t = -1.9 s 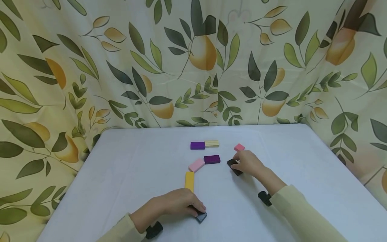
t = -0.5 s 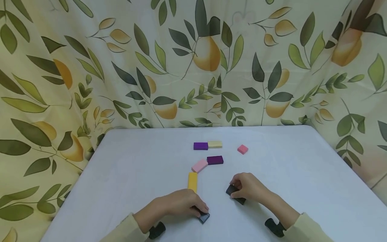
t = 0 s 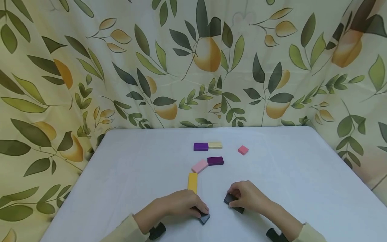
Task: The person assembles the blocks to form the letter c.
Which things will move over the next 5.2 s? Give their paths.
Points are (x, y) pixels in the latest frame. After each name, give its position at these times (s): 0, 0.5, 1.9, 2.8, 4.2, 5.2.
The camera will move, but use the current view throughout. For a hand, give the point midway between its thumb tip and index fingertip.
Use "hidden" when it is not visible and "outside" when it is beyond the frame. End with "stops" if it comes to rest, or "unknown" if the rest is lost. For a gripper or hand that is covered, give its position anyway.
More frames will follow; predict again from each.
dark gray rectangular block: (233, 203) (231, 214) (220, 224) stops
left hand: (211, 215) (211, 215) (211, 214) (211, 214) (213, 213) (213, 169)
right hand: (234, 200) (232, 211) (221, 222) (220, 224) (218, 222) (229, 174)

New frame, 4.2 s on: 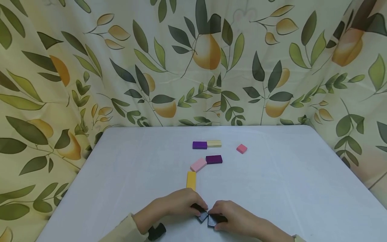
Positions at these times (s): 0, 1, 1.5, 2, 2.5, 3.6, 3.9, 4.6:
cream rectangular block: (214, 143) (214, 143) (214, 143) (214, 143) (211, 144) (213, 146) (219, 148) (225, 154)
left hand: (211, 212) (212, 168) (216, 164) (219, 161) (220, 163) (222, 164) stops
right hand: (217, 221) (228, 173) (229, 155) (226, 146) (223, 145) (221, 146) (228, 148) (233, 154)

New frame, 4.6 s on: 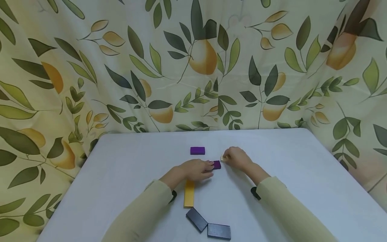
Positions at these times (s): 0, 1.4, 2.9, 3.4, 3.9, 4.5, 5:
left hand: (221, 171) (219, 170) (219, 170) (219, 170) (219, 170) (220, 167) (217, 185)
right hand: (232, 158) (233, 164) (232, 166) (232, 166) (231, 163) (229, 160) (223, 152)

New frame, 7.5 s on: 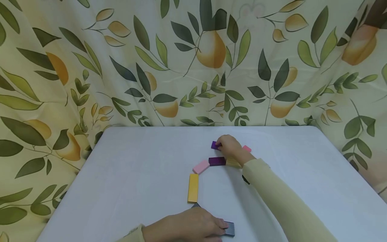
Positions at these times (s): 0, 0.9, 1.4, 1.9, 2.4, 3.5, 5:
bright purple rectangular block: (216, 145) (225, 148) (234, 152) (242, 156) (253, 162) (255, 172) (250, 206)
right hand: (224, 146) (234, 150) (242, 154) (251, 158) (262, 164) (258, 173) (252, 209)

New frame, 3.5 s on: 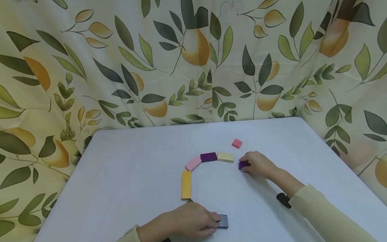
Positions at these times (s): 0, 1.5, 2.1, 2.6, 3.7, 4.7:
bright purple rectangular block: (244, 165) (240, 198) (237, 209) (236, 212) (235, 219) (235, 218)
right hand: (247, 165) (242, 200) (240, 211) (238, 214) (236, 221) (236, 222)

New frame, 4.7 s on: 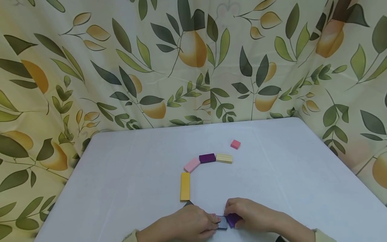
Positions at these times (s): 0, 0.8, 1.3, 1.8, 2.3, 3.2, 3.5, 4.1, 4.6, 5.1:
left hand: (224, 229) (224, 230) (226, 229) (227, 228) (228, 226) (235, 217) (236, 217) (241, 224) (241, 226) (240, 229)
right hand: (235, 223) (235, 222) (235, 222) (236, 222) (236, 214) (245, 163) (246, 155) (246, 145) (239, 143) (241, 148)

